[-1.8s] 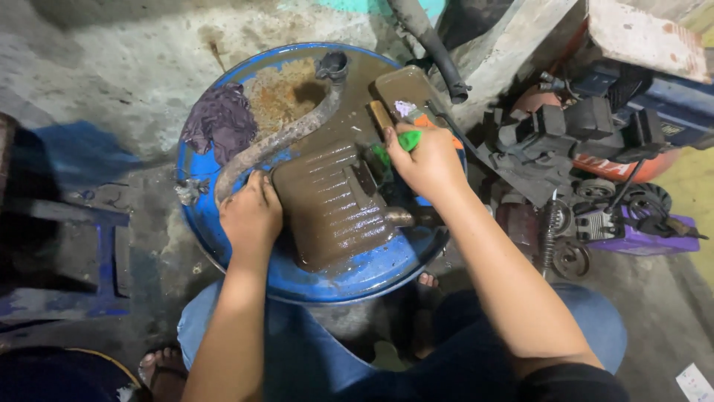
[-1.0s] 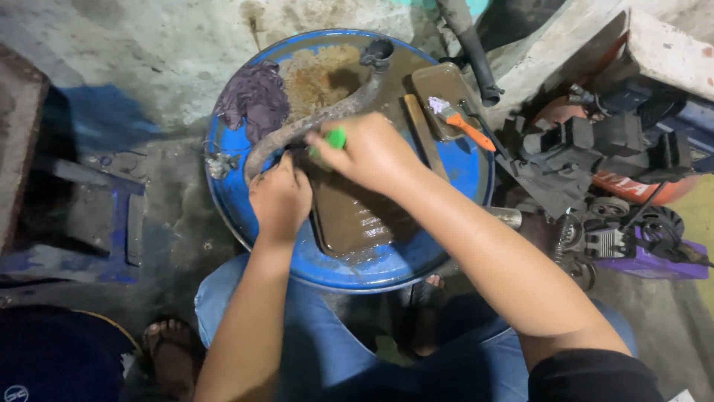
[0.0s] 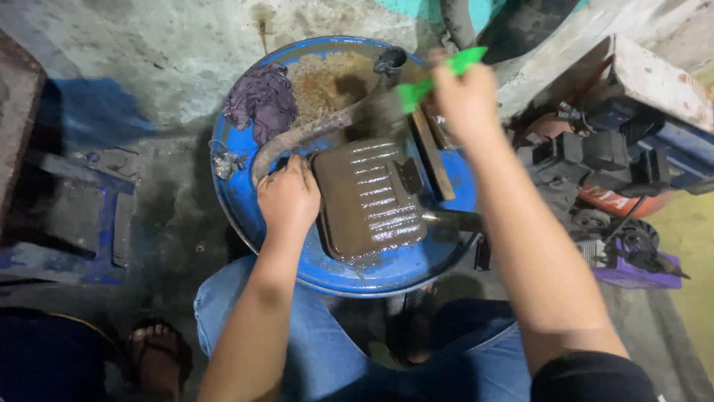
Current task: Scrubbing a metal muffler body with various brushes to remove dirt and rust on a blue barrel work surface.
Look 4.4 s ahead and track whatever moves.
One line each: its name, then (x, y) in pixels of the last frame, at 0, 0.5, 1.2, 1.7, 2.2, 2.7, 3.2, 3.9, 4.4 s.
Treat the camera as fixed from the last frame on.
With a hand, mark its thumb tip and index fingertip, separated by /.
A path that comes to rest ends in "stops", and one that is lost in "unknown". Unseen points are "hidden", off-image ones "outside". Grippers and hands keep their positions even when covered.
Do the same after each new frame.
green-handled paintbrush: (424, 86) (477, 71) (486, 82) (483, 91) (481, 81) (459, 67) (450, 73) (473, 89) (477, 83)
right hand: (433, 53)/(440, 91) (477, 58)/(486, 61) (481, 77)/(479, 77) (482, 86)/(480, 84) (475, 76)/(478, 80) (441, 76)/(445, 75) (436, 85)/(438, 81) (454, 98)/(466, 100) (458, 71)/(457, 77)

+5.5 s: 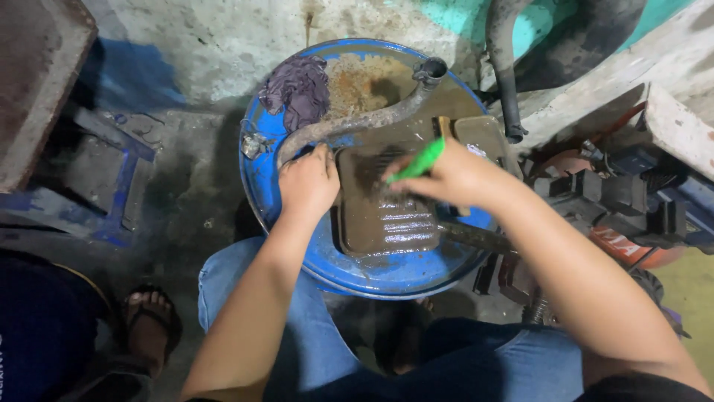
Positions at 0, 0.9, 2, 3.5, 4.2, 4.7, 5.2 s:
green-handled paintbrush: (409, 170) (400, 212) (367, 139) (419, 271) (408, 221) (404, 150) (400, 231)
right hand: (390, 191)/(385, 183) (384, 224)/(380, 220) (350, 155)/(347, 147) (413, 276)/(401, 265) (409, 222)/(400, 208) (386, 172)/(384, 163) (395, 230)/(381, 219)

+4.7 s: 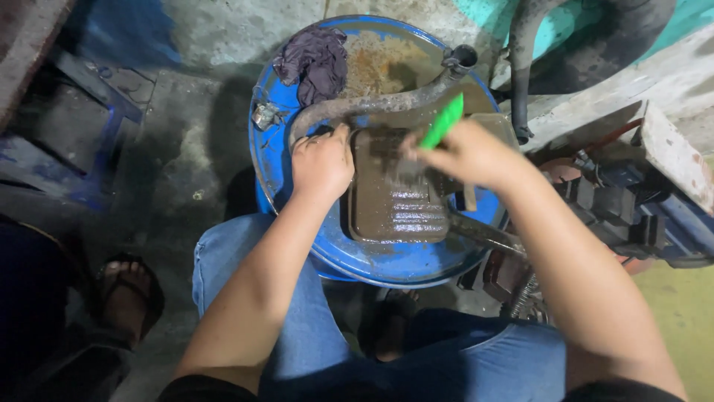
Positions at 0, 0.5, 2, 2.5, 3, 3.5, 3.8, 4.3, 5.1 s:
green-handled paintbrush: (430, 138) (414, 222) (408, 120) (413, 216) (378, 200) (402, 132) (406, 176) (415, 203) (429, 279)
right hand: (408, 160)/(406, 150) (409, 220)/(396, 207) (387, 130)/(389, 122) (392, 232)/(388, 225) (378, 193)/(369, 185) (384, 149)/(385, 140) (410, 179)/(396, 161) (407, 215)/(402, 211) (411, 259)/(408, 252)

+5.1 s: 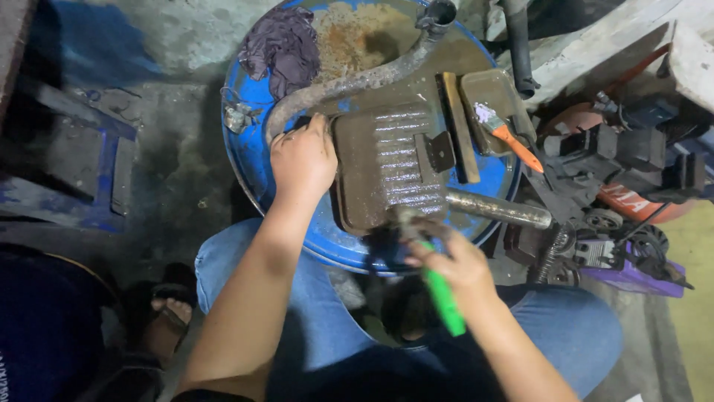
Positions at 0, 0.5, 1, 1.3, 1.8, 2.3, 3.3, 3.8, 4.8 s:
green-handled paintbrush: (430, 268) (384, 282) (417, 283) (436, 279) (491, 255) (493, 253) (453, 271) (399, 289) (394, 284)
right hand: (409, 249)/(404, 242) (361, 270)/(364, 259) (404, 260)/(411, 242) (416, 272)/(418, 264) (471, 240)/(471, 230) (475, 237)/(475, 229) (442, 260)/(438, 250) (390, 278)/(381, 273) (379, 272)/(374, 270)

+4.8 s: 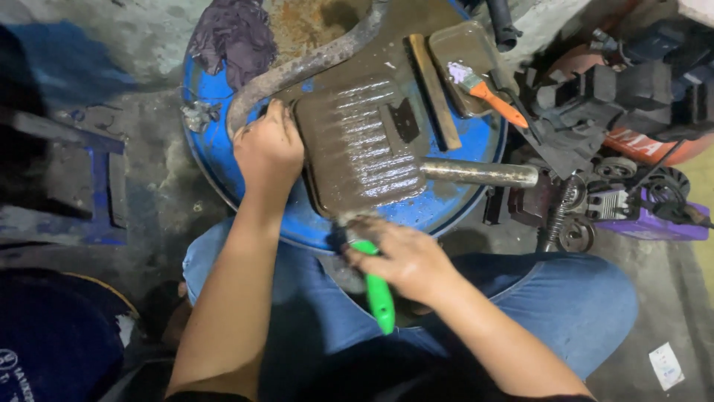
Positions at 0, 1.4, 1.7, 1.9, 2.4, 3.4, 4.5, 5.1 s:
green-handled paintbrush: (370, 266) (381, 273) (423, 247) (503, 217) (503, 13) outside outside (329, 91)
left hand: (285, 116)/(282, 104) (283, 114)/(279, 101) (285, 116)/(279, 104) (286, 115)/(281, 104) (284, 110)/(284, 125) (286, 112)/(286, 123) (287, 115)/(286, 118) (290, 121)/(290, 112)
right hand: (354, 256)/(349, 254) (367, 259)/(359, 255) (403, 239)/(400, 229) (464, 206)/(467, 197) (486, 15)/(484, 12) outside outside (313, 116)/(309, 97)

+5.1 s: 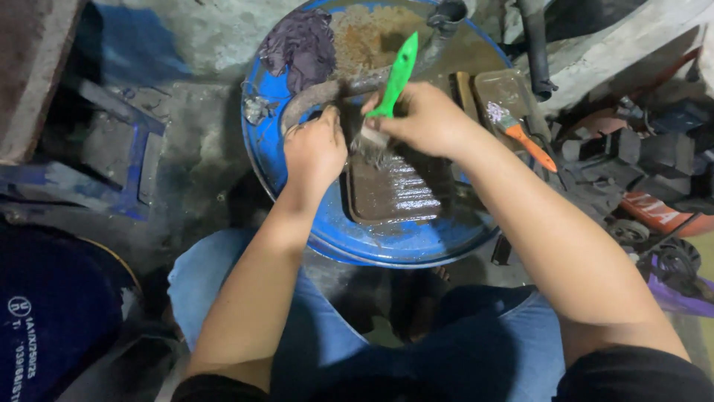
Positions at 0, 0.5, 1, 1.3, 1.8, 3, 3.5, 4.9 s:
green-handled paintbrush: (386, 104) (364, 223) (356, 81) (356, 194) (327, 79) (329, 71) (327, 85) (344, 202)
left hand: (337, 127)/(337, 119) (335, 129)/(338, 115) (335, 126)/(337, 126) (330, 133)/(338, 129) (314, 124)/(315, 115) (311, 122)/(310, 108) (313, 123)/(312, 107) (312, 123)/(311, 114)
right hand: (368, 123)/(366, 106) (362, 221)/(347, 214) (349, 98)/(344, 85) (361, 197)/(340, 188) (327, 99)/(325, 90) (328, 90)/(334, 84) (321, 100)/(333, 102) (339, 210)/(346, 196)

